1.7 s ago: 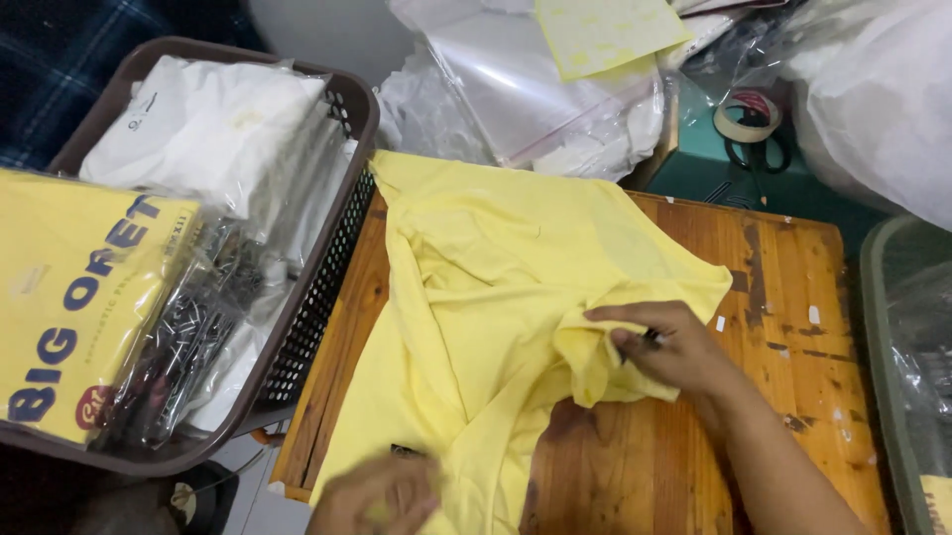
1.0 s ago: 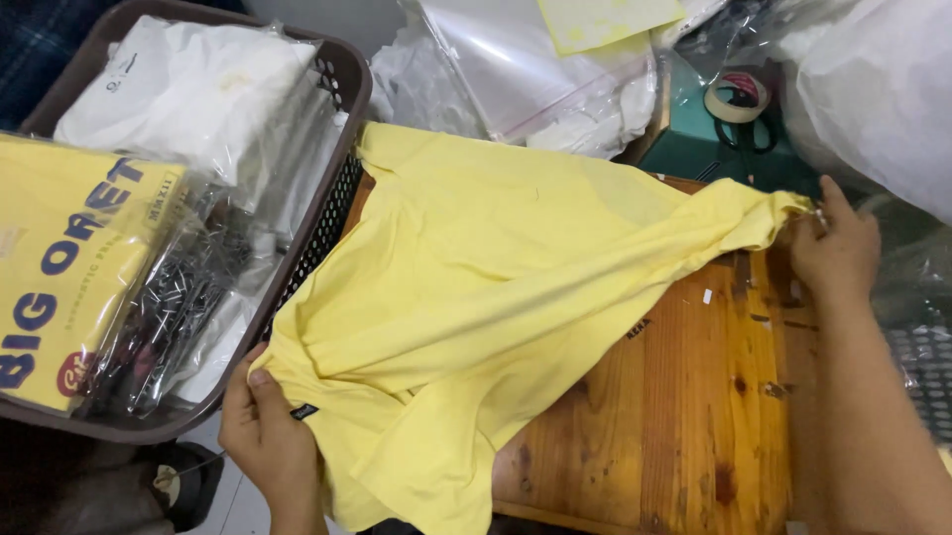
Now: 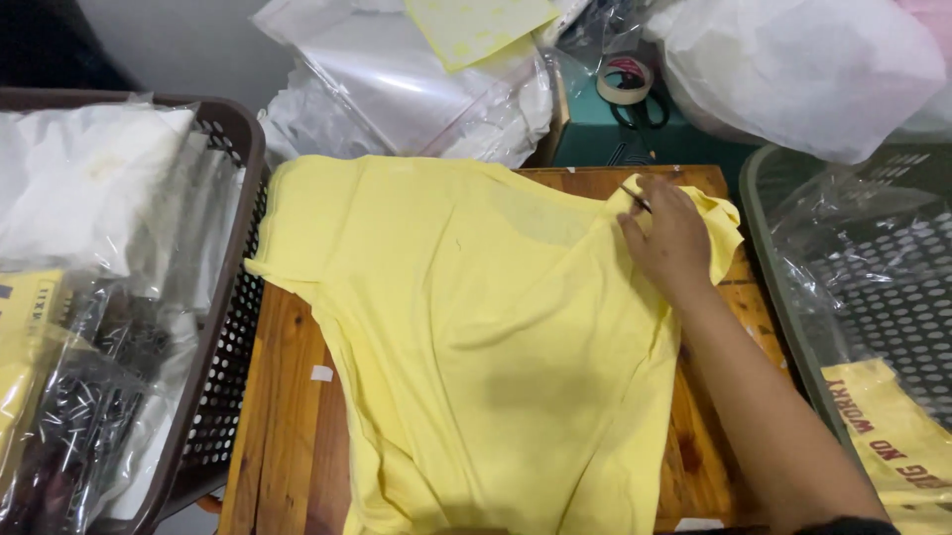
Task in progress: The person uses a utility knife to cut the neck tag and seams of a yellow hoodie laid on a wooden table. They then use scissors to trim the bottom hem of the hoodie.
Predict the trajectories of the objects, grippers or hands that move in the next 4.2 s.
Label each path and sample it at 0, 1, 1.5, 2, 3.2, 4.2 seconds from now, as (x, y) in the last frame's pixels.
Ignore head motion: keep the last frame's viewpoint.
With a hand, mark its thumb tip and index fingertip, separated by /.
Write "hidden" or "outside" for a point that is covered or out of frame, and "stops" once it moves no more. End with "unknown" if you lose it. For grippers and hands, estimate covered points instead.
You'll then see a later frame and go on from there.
yellow T-shirt: (498, 342) (509, 314) (501, 376) (487, 381) (471, 371) (475, 364)
black and white thread snips: (637, 199) (724, 273) (700, 306) (502, 295) (485, 301) (488, 294)
right hand: (623, 224)/(639, 199) (687, 291)/(702, 278) (653, 305)/(685, 313) (494, 312)/(498, 305) (458, 319)/(473, 316) (465, 317)/(477, 312)

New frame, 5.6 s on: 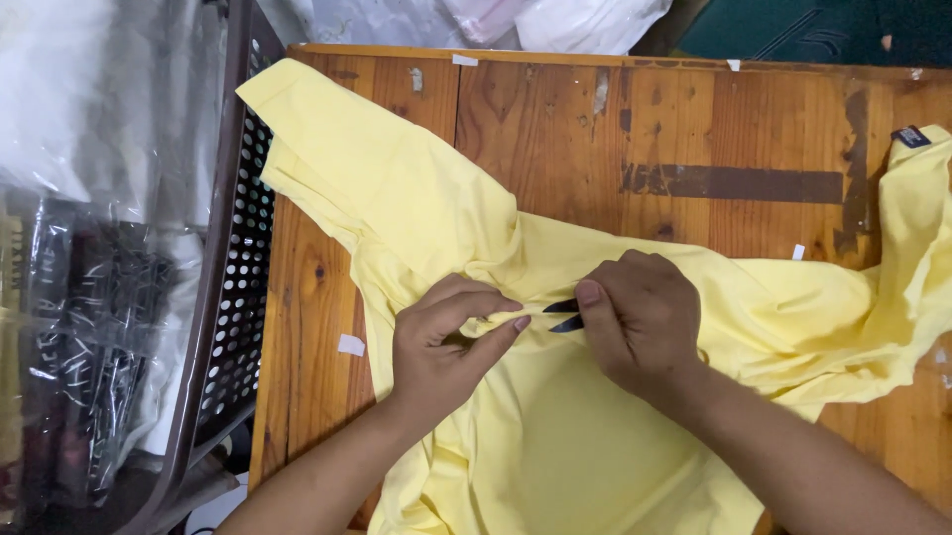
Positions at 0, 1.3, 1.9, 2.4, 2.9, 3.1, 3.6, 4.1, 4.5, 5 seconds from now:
black and white thread snips: (567, 315) (540, 312) (543, 311) (537, 314) (537, 313) (550, 302) (589, 308) (597, 303) (592, 303) (595, 295)
left hand: (522, 318)/(517, 308) (523, 315)/(518, 309) (522, 315)/(520, 312) (521, 315)/(518, 309) (521, 311)/(519, 309) (522, 313)/(521, 306) (524, 318)/(507, 285) (518, 314)/(501, 286) (511, 313)/(504, 297) (512, 311)/(509, 302)
right hand: (590, 279)/(588, 312) (562, 269)/(591, 324) (564, 268)/(591, 326) (560, 269)/(593, 328) (559, 269)/(591, 327) (572, 265)/(588, 322) (548, 303)/(548, 302) (559, 290)/(549, 294) (553, 292)/(545, 293) (563, 280)/(556, 296)

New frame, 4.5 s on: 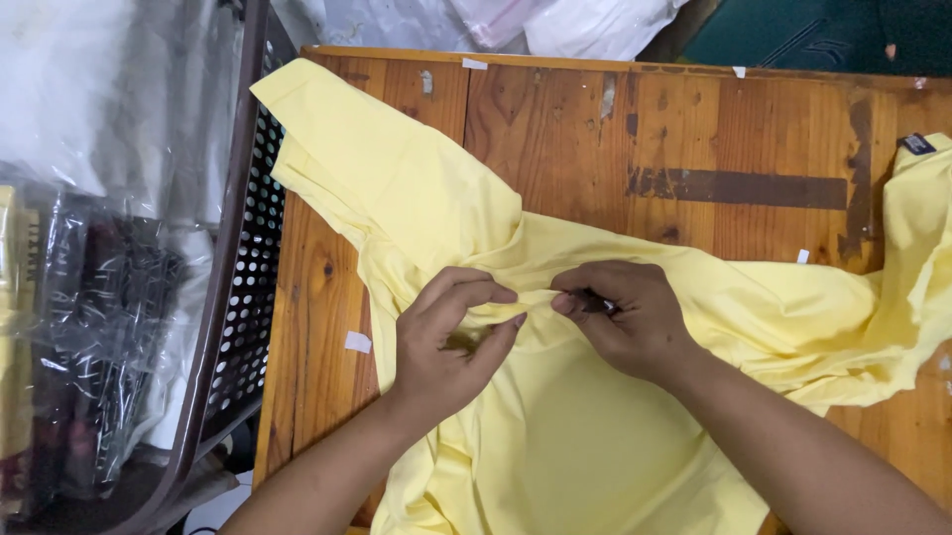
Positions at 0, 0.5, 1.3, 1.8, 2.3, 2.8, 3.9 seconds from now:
black and white thread snips: (598, 303) (601, 295) (601, 294) (609, 293) (563, 340) (549, 335) (546, 333)
left hand: (518, 311)/(512, 295) (520, 309)/(517, 300) (518, 309)/(525, 303) (521, 310)/(526, 293) (530, 327)/(542, 323) (533, 334)/(546, 330) (537, 337)/(546, 329)
right hand: (559, 292)/(552, 293) (570, 280)/(562, 296) (569, 282)/(567, 298) (575, 276)/(566, 281) (587, 301)/(598, 329) (575, 297)/(593, 327) (578, 289)/(596, 332)

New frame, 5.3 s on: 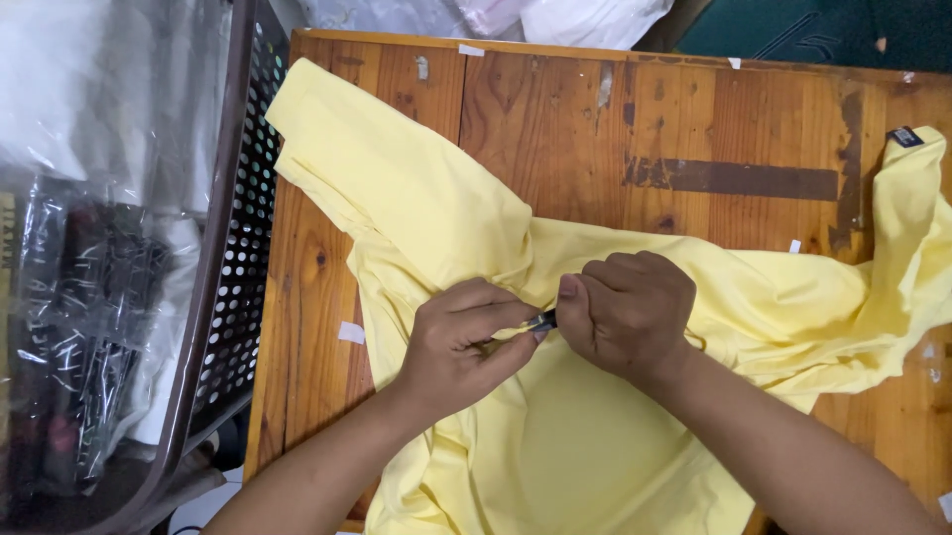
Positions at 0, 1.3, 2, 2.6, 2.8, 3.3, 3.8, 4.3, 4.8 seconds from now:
yellow T-shirt: (553, 386) (552, 391) (554, 389) (570, 367) (576, 363) (607, 370) (618, 372) (612, 381) (621, 362)
black and white thread snips: (544, 320) (540, 320) (538, 319) (782, 215) (873, 175) (824, 320) (866, 307) (812, 332) (824, 333)
left hand: (533, 324)/(542, 320) (533, 323)/(538, 318) (535, 324)/(538, 319) (538, 317)/(534, 297) (521, 297)/(526, 276) (541, 312)/(492, 348) (599, 394)/(627, 345) (575, 370)/(588, 371) (607, 386)/(613, 388)
right hand: (578, 275)/(598, 321) (575, 280)/(589, 317) (569, 278)/(589, 315) (843, 133)/(785, 187) (815, 153)/(839, 172) (760, 323)/(804, 334) (776, 330)/(839, 312) (717, 354)/(788, 340) (744, 351)/(800, 340)

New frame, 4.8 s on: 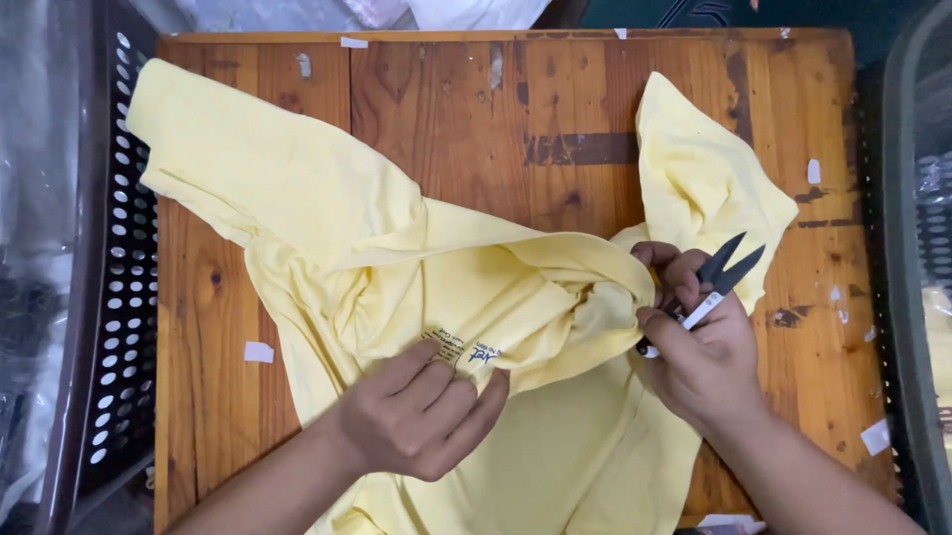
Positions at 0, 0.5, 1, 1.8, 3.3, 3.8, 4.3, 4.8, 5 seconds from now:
yellow T-shirt: (513, 349) (514, 338) (517, 341) (518, 362) (492, 333) (493, 330) (515, 396) (502, 323) (505, 320)
black and white thread snips: (707, 293) (708, 274) (726, 268) (773, 406) (583, 470) (606, 437) (628, 346) (588, 239) (597, 237)
left hand: (490, 376)/(500, 376) (478, 363)/(499, 349) (477, 375)/(497, 356) (492, 375)/(497, 366) (523, 402)/(517, 383) (527, 394)/(515, 362) (529, 340)/(528, 314) (505, 267)/(498, 247) (512, 264)/(507, 239)
right hand: (640, 322)/(685, 303) (654, 317)/(690, 276) (671, 302)/(713, 267) (638, 382)/(719, 376) (532, 420)/(568, 417) (539, 380)/(589, 406) (546, 329)/(611, 363) (507, 258)/(577, 268) (510, 260)/(581, 263)

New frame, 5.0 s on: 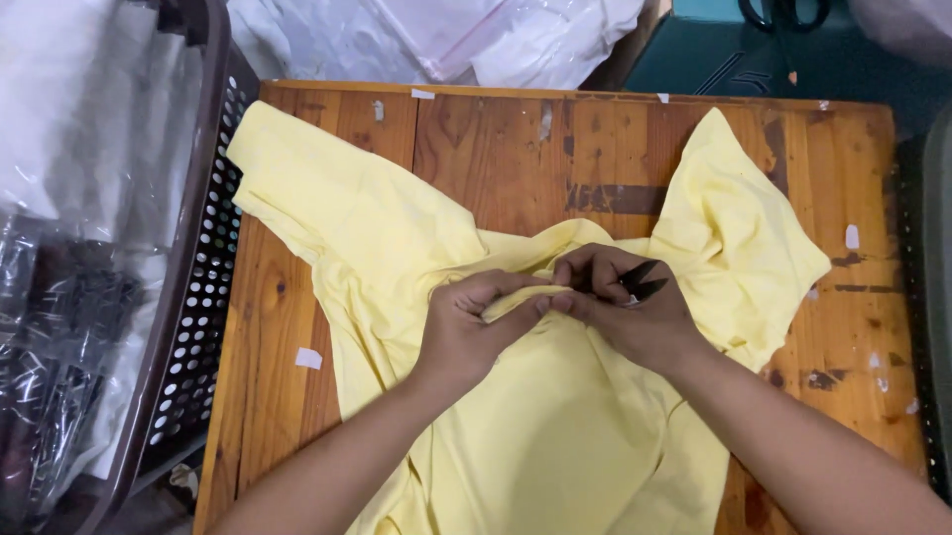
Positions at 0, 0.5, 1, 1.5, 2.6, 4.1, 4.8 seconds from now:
yellow T-shirt: (543, 354) (544, 363) (549, 376) (548, 389) stops
black and white thread snips: (635, 284) (635, 304) (647, 348) (580, 339) (575, 345) (566, 339) (563, 336)
left hand: (554, 302)/(551, 279) (550, 315)/(545, 291) (558, 334)/(560, 317) (567, 349)/(572, 337) (568, 356)/(573, 348) (563, 347)/(563, 336) (562, 341)/(558, 333)
right hand: (551, 298)/(618, 307) (570, 309)/(624, 316) (676, 343)/(647, 324) (593, 300)/(618, 334) (588, 298)/(619, 338) (584, 296)/(614, 336) (582, 298)/(611, 337)

